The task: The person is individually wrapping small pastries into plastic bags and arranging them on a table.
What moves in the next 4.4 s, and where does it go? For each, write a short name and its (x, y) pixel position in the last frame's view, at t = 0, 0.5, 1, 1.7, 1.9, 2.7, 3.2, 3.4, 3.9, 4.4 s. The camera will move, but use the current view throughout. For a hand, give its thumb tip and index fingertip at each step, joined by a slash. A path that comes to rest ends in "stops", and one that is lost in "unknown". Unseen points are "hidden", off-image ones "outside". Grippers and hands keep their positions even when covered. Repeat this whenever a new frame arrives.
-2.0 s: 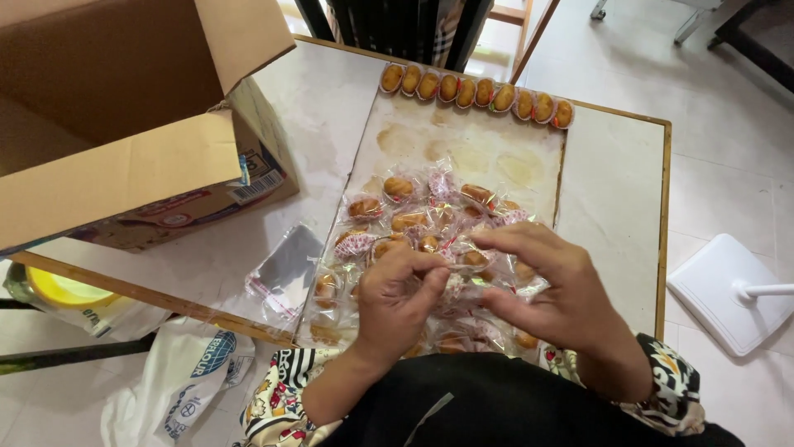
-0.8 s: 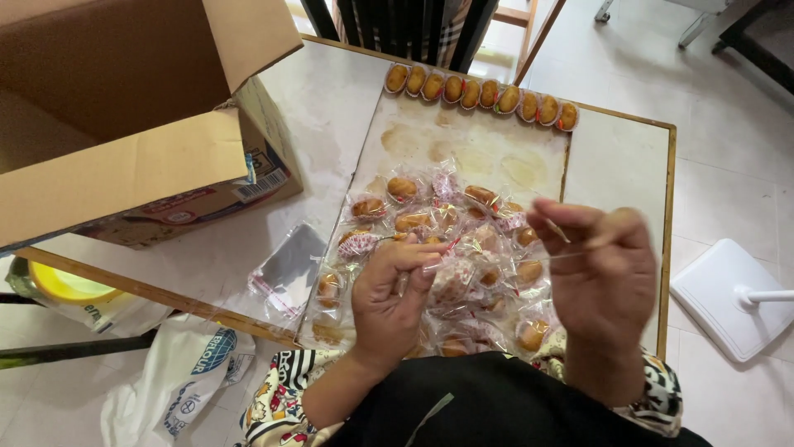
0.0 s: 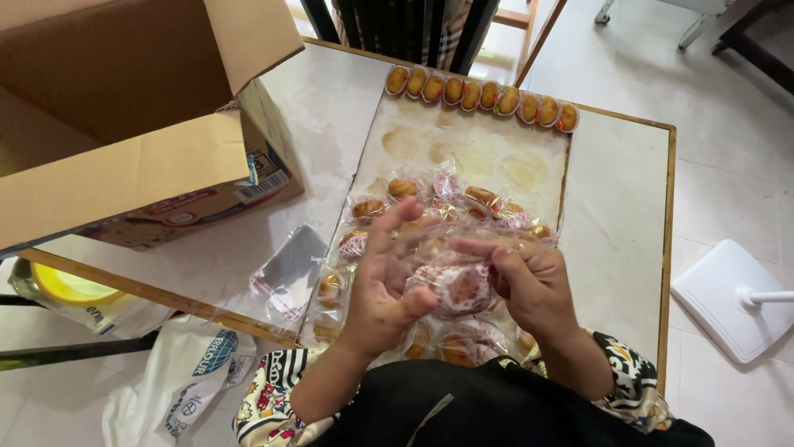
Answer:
pastry wrapped in clear bag: (457, 287) (485, 280) (492, 296) (474, 271) (454, 274) (482, 268) stops
golden pastry in paper cup: (567, 118) (567, 118) (567, 118) (567, 118) (567, 118) (567, 118) (567, 118) (567, 118) (567, 117) (546, 166)
left hand: (437, 301)/(412, 203) (455, 265)/(472, 252) (453, 276)/(467, 274) (456, 290)/(457, 299) (465, 325)/(454, 325) (288, 258)/(284, 248) (282, 244)/(282, 254) (279, 247)/(282, 250) (286, 248)/(283, 255) (294, 236)/(272, 220)
right hand: (495, 245)/(465, 236) (523, 249)/(499, 225) (535, 274)/(518, 272) (496, 259)/(477, 260) (464, 275)/(462, 263) (487, 155)/(475, 149) (568, 127)/(560, 121) (541, 155)/(550, 157) (554, 121)/(571, 98) (540, 157)/(547, 144)

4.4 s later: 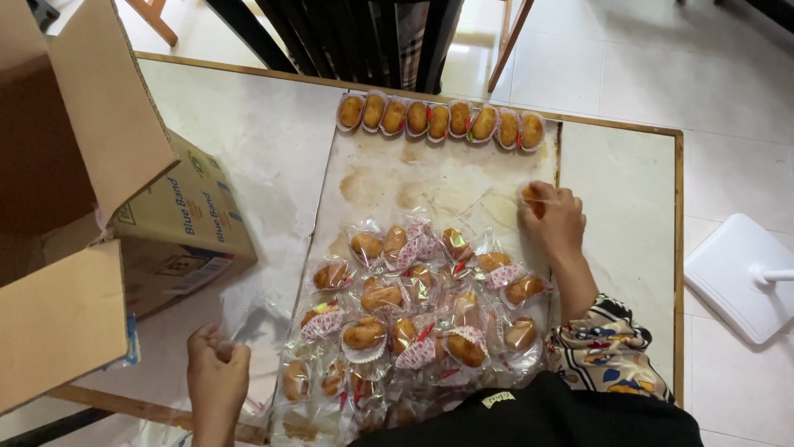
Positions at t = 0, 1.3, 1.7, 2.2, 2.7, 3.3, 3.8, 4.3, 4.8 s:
golden pastry in paper cup: (533, 201) (521, 219) (443, 365) (441, 354) (436, 360) (447, 360) (429, 400) (455, 366) (435, 364)
clear plastic bag: (248, 317) (334, 352) (349, 364) (376, 369) (377, 364) (387, 372) (383, 390) (396, 380) (407, 404)
left hand: (238, 349)/(212, 327) (349, 383)/(336, 360) (363, 371)/(358, 377) (381, 393)/(380, 382) (378, 386)/(372, 356) (376, 390)/(372, 385) (389, 402)/(386, 407) (418, 428)/(403, 385) outside/(397, 357)
right hand: (525, 203)/(532, 184) (509, 245)/(522, 221) (442, 411)/(435, 368) (438, 402)/(455, 376) (421, 411)/(464, 382) (431, 412)/(487, 390) outside/(446, 426) (442, 411)/(469, 386) (425, 414)/(436, 401)

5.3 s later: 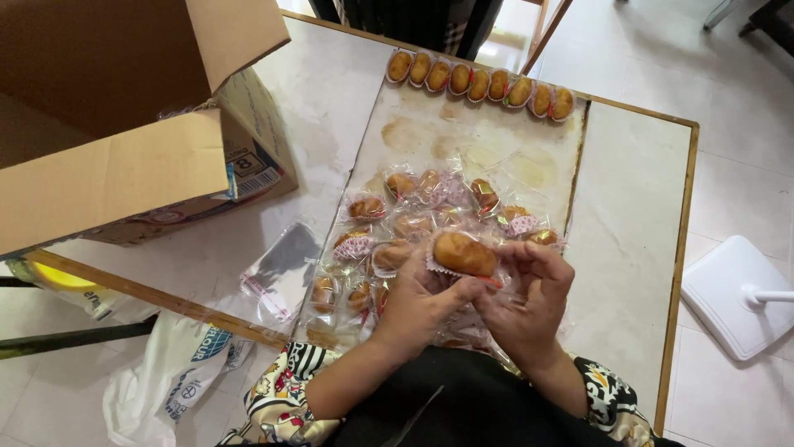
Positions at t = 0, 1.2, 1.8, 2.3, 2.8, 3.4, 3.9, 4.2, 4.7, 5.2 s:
golden pastry in paper cup: (464, 255) (451, 259) (453, 259) (446, 245) (451, 261) (474, 269) (464, 286) (458, 284) (452, 290) (452, 300)
clear plastic bag: (459, 248) (450, 250) (451, 255) (447, 253) (455, 272) (472, 269) (467, 280) (459, 279) (454, 283) (454, 287)
left hand: (482, 284)/(470, 243) (442, 260)/(452, 244) (463, 300)/(459, 249) (459, 306)/(444, 241) (439, 296)/(449, 265) (450, 344)/(424, 235) (453, 284)/(436, 280) (452, 276)/(432, 284) (441, 272)/(414, 290) (431, 271)/(430, 241)
right hand: (466, 280)/(531, 247) (473, 283)/(502, 249) (470, 277)/(496, 254) (483, 262)/(497, 258) (489, 278)/(489, 269) (496, 273)/(512, 280) (511, 287)/(509, 270) (477, 289)/(487, 286) (469, 286)/(472, 271) (479, 289)/(487, 281)

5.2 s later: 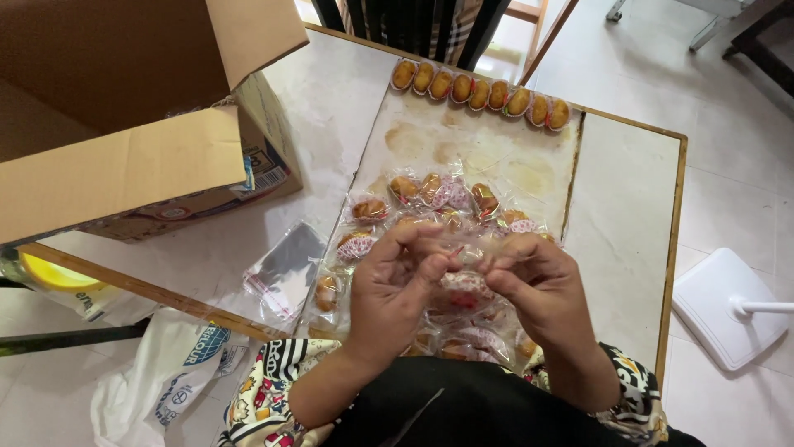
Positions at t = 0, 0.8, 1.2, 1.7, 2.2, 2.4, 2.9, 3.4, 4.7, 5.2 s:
golden pastry in paper cup: (463, 288) hidden hidden (449, 283) (438, 294) (459, 306) (490, 308) (485, 299) (487, 256) (499, 252)
clear plastic bag: (464, 276) (474, 299) (467, 306) (446, 273) (439, 275) (452, 282) (488, 296) (485, 297) (486, 254) (496, 251)
left hand: (443, 259)/(443, 232) (463, 293)/(459, 298) (467, 295)/(468, 294) (410, 270)/(408, 265) (402, 262)/(393, 262) (433, 322)/(419, 218) (465, 282)/(492, 244) (447, 279)/(433, 290) (436, 314)/(425, 243) (382, 294)/(389, 267)
right hand: (488, 278)/(495, 271) (487, 249)/(490, 255) (475, 281)/(467, 284) (712, 228)/(731, 224) (477, 282)/(467, 276) (494, 280)/(486, 277) (546, 278)/(529, 262) (545, 311)/(518, 329) (493, 260)/(488, 234) (508, 255)/(507, 241)

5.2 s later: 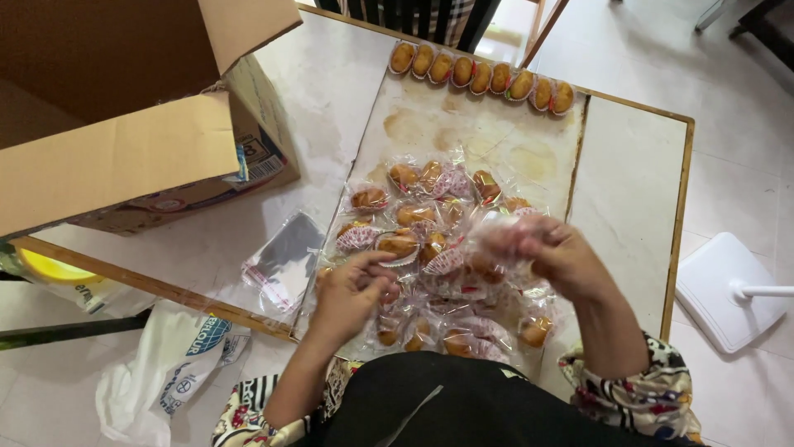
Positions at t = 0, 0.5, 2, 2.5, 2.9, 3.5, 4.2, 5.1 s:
golden pastry in paper cup: (502, 238) (520, 187) (524, 179) stops
golden pastry in paper cup: (561, 97) (561, 97) (577, 64) (577, 82) (569, 92) (520, 191) (521, 191) (516, 211)
clear plastic bag: (500, 237) (517, 190) (523, 180) stops
clear plastic bag: hidden hidden (292, 211) (299, 208) (404, 204) (457, 200) (486, 219) (486, 248)
left hand: (383, 283)/(390, 255) (300, 253)/(267, 234) (287, 226)/(272, 228) (304, 225)/(294, 217) (386, 198)/(375, 198) (468, 215)/(453, 207) (492, 270)/(471, 204) (491, 315)/(500, 309)
right hand: (513, 242)/(512, 227) (510, 214)/(511, 182) (550, 109)/(583, 66) (553, 120)/(581, 96) (538, 149)/(570, 117) (487, 259)/(533, 209) (495, 257)/(575, 221) (508, 241)/(530, 242)

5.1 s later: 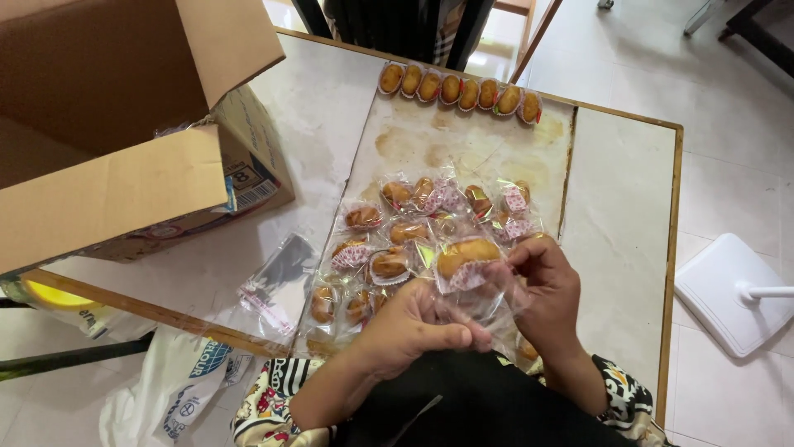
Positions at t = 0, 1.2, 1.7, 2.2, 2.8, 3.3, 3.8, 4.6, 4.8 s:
golden pastry in paper cup: (466, 260) (463, 300) (452, 313) (446, 310) (443, 317) (450, 317) (442, 312) (468, 313) (468, 314)
clear plastic bag: (469, 273) (463, 285) (453, 306) (453, 303) (453, 308) (456, 312) (442, 303) (468, 303) (468, 306)
left hand: (474, 342)/(484, 334) (426, 269)/(431, 252) (442, 298)/(444, 295) (437, 300)/(442, 286) (431, 302)/(437, 291) (439, 304)/(446, 299) (394, 287)/(399, 279) (430, 287)/(456, 275) (413, 284)/(420, 294)
right hand: (491, 265)/(513, 265) (504, 285)/(504, 274) (449, 292)/(435, 271) (501, 268)/(499, 275) (502, 284)/(495, 291) (496, 287)/(488, 293) (500, 320)/(478, 223) (514, 282)/(495, 270) (516, 299)/(495, 318)

